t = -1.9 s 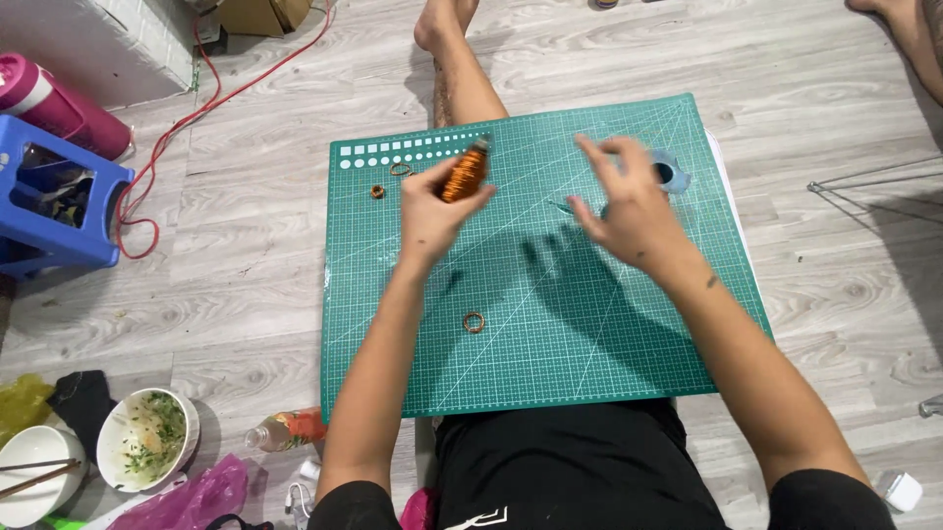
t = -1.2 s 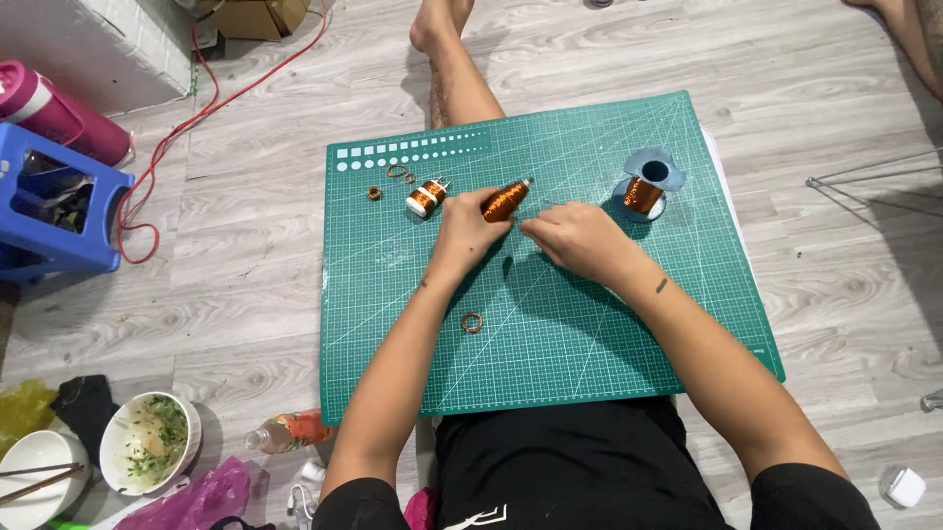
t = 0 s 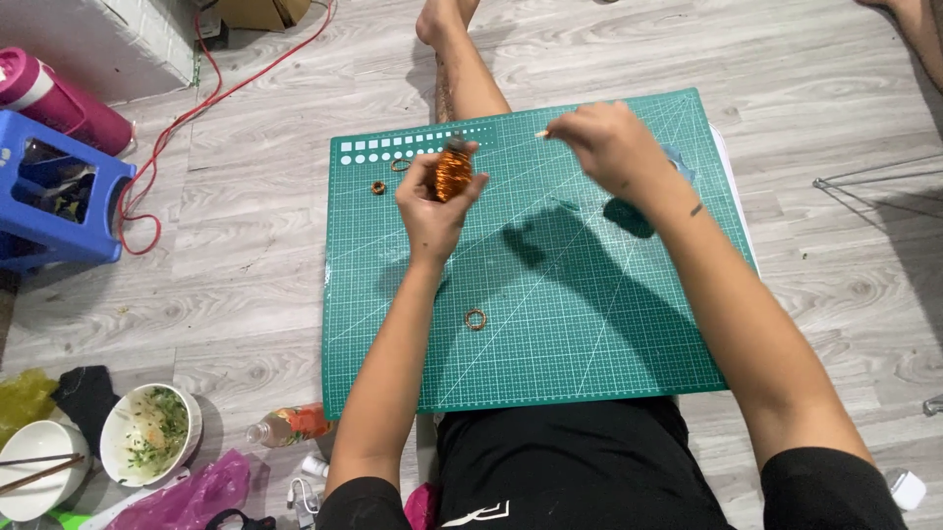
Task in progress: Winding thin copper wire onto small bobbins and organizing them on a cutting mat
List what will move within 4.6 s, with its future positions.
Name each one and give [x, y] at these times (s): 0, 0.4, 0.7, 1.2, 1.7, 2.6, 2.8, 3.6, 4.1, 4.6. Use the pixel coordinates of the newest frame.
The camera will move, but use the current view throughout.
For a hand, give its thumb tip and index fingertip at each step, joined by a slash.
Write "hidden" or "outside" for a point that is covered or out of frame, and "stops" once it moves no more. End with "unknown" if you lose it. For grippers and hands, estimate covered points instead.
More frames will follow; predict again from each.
tapered bobbin wound with copper wire: [452, 172] [418, 155] [465, 175] [483, 177] [510, 225] [546, 251] [535, 232] [502, 195] [463, 168] [382, 150]
blue spool of copper wire: [673, 172] [673, 172] [673, 172] [673, 172] [673, 172] [673, 172] [673, 172] [673, 172] [603, 178] [612, 204]
left hand: [488, 179]/[459, 158] [450, 157]/[427, 143] [499, 183]/[470, 165] [508, 199]/[487, 172] [513, 240]/[511, 201] [526, 264]/[533, 234] [522, 252]/[523, 222] [519, 217]/[506, 187] [493, 181]/[478, 171] [411, 162]/[386, 152]
right hand: [558, 133]/[554, 136] [669, 147]/[656, 147] [576, 242]/[588, 167] [533, 223]/[529, 216] [539, 216]/[524, 212] [564, 191]/[552, 195] [559, 240]/[538, 237] [552, 225]/[544, 226] [590, 188]/[603, 149] [584, 218]/[602, 145]

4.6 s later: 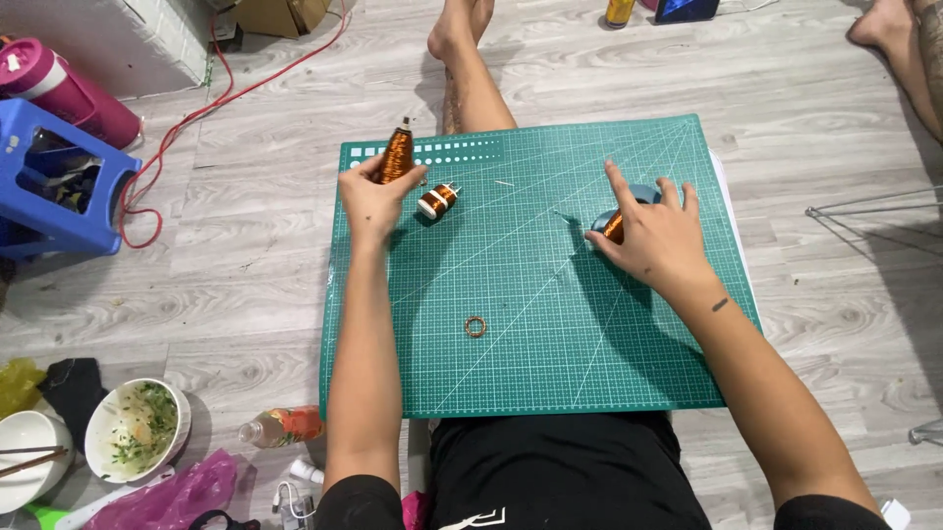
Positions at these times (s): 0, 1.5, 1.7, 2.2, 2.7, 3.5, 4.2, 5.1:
tapered bobbin wound with copper wire: [396, 156] [512, 201] [525, 231] [531, 233] [543, 250] [549, 257] [495, 198] [544, 258]
blue spool of copper wire: [622, 219] [667, 193] stops
left hand: [424, 169]/[399, 158] [519, 228]/[510, 190] [520, 252]/[529, 216] [528, 244]/[529, 215] [529, 257]/[535, 236] [530, 269]/[541, 234] [522, 217]/[500, 184] [530, 265]/[544, 235]
right hand: [590, 232]/[612, 161] [543, 230]/[535, 225] [555, 212]/[541, 211] [566, 233]/[556, 229] [564, 212]/[553, 211] [565, 228]/[547, 230] [555, 231]/[546, 227] [564, 226]/[558, 220]

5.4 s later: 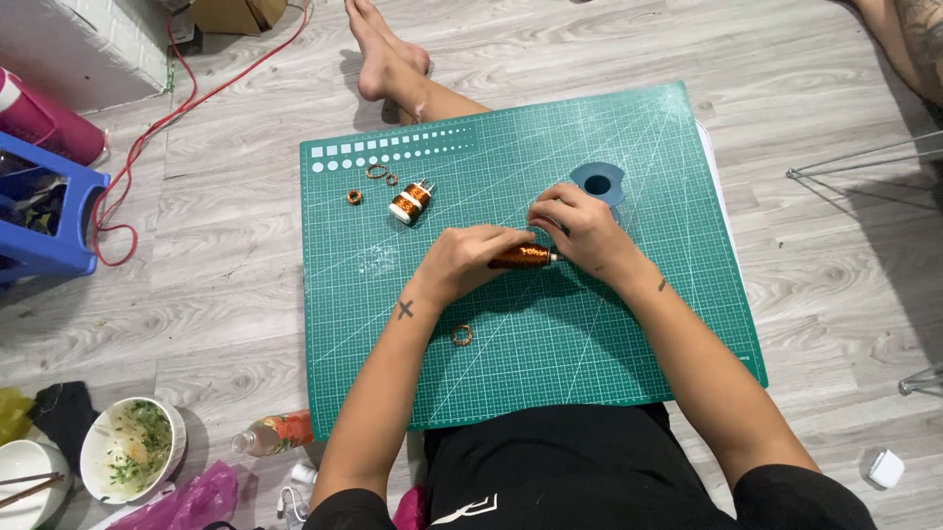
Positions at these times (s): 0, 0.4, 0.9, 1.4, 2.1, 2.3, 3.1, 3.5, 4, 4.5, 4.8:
tapered bobbin wound with copper wire: [520, 256] [497, 219] [485, 194] [472, 181] [288, 152] [201, 183] [480, 191] [484, 198] [514, 235] [491, 211] [496, 226]
blue spool of copper wire: [597, 191] [597, 191] [597, 191] [587, 205] [623, 224] [637, 214] [654, 187] stops
left hand: [511, 263]/[530, 232] [524, 242]/[510, 198] [510, 212]/[488, 185] [496, 197]/[476, 175] [313, 155]/[297, 151] [236, 173]/[224, 173] [506, 215]/[485, 178] [503, 224]/[487, 185] [497, 256]/[512, 216] [498, 232]/[490, 195] [487, 246]/[496, 209]
right hand: [538, 220]/[530, 212] [537, 218]/[534, 210] [520, 238]/[516, 210] [563, 229]/[567, 176] [581, 236]/[596, 164] [590, 219]/[617, 147] [510, 225]/[503, 163] [523, 223]/[514, 217] [530, 207]/[525, 202] [534, 238]/[530, 235] [530, 222]/[518, 223]

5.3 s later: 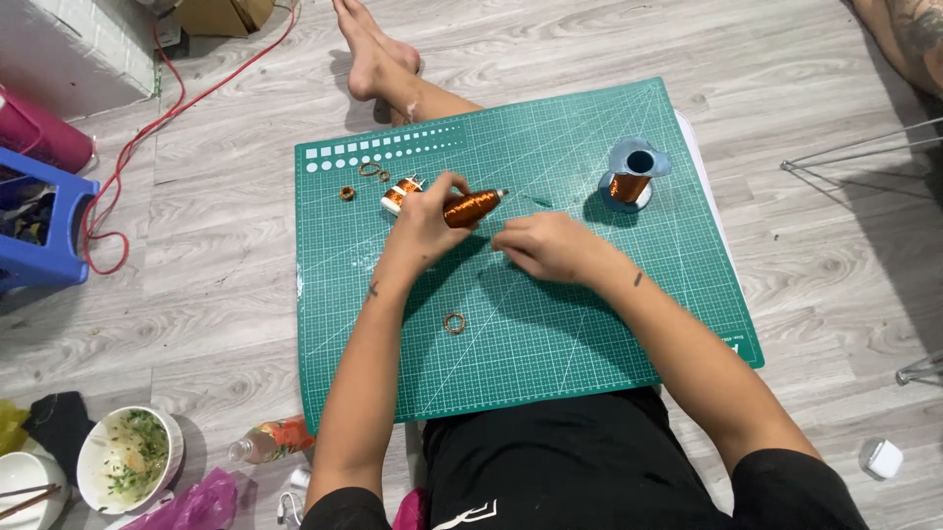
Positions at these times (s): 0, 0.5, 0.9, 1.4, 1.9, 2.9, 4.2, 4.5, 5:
tapered bobbin wound with copper wire: [470, 208] [482, 216] [456, 187] [412, 164] [205, 144] [283, 201] [429, 204] [448, 195] [483, 227]
blue spool of copper wire: [634, 175] [634, 175] [634, 175] [591, 180] [594, 197] [603, 187] stops
left hand: [474, 231]/[468, 193] [496, 242]/[494, 192] [479, 211]/[464, 175] [437, 181]/[426, 162] [227, 152]/[218, 146] [312, 211]/[290, 193] [460, 223]/[432, 177] [470, 216]/[446, 179] [469, 250]/[478, 207]
right hand: [509, 245]/[502, 245] [519, 226]/[516, 228] [516, 216]/[510, 209] [556, 187]/[576, 134] [550, 210]/[568, 145] outside [522, 239]/[511, 175] [489, 211]/[480, 206] [495, 197]/[486, 197]

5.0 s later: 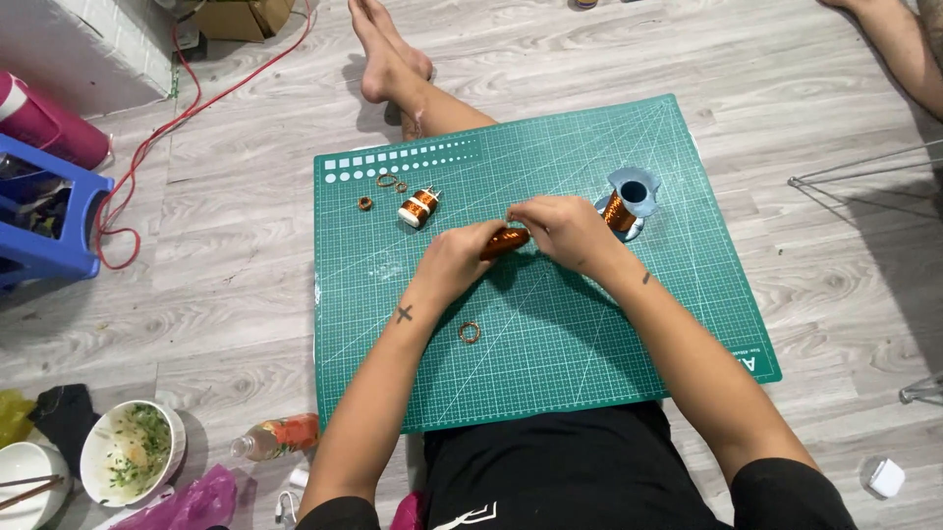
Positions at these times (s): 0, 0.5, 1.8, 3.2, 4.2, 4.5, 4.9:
tapered bobbin wound with copper wire: [504, 241] [507, 237] [482, 229] [515, 255] [462, 209] [511, 245] [525, 265]
left hand: [489, 264]/[500, 222] [500, 247]/[505, 217] [472, 251]/[478, 212] [501, 267]/[510, 235] [481, 224]/[459, 195] [494, 266]/[504, 229] [515, 274]/[530, 242]
right hand: [520, 214]/[511, 214] [526, 243]/[525, 243] [509, 259]/[503, 258] [525, 229]/[524, 229] [524, 230]/[525, 231] [524, 222]/[516, 225] [530, 222]/[525, 216]

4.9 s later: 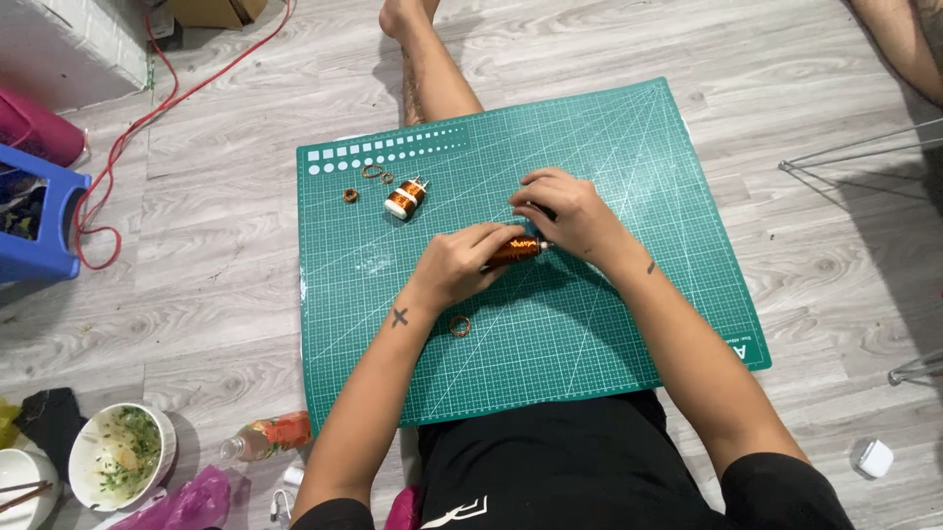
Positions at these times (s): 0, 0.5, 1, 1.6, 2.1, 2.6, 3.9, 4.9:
tapered bobbin wound with copper wire: [513, 250] [483, 215] [481, 204] [476, 201] [466, 190] [402, 174] [471, 196] [513, 271]
blue spool of copper wire: [568, 193] [568, 193] [568, 193] [568, 193] [550, 187] [563, 214] [655, 175] [655, 175]
left hand: [503, 260]/[517, 227] [506, 233]/[489, 194] [505, 219]/[485, 185] [500, 218]/[479, 182] [489, 206]/[465, 179] [423, 185]/[410, 169] [494, 224]/[475, 176] [489, 289]/[500, 247]
right hand: [517, 206]/[512, 201] [522, 208]/[518, 199] [686, 19]/outside outside [536, 209]/[526, 176] [524, 242]/[528, 163] [509, 215]/[485, 207] [527, 214]/[515, 218]

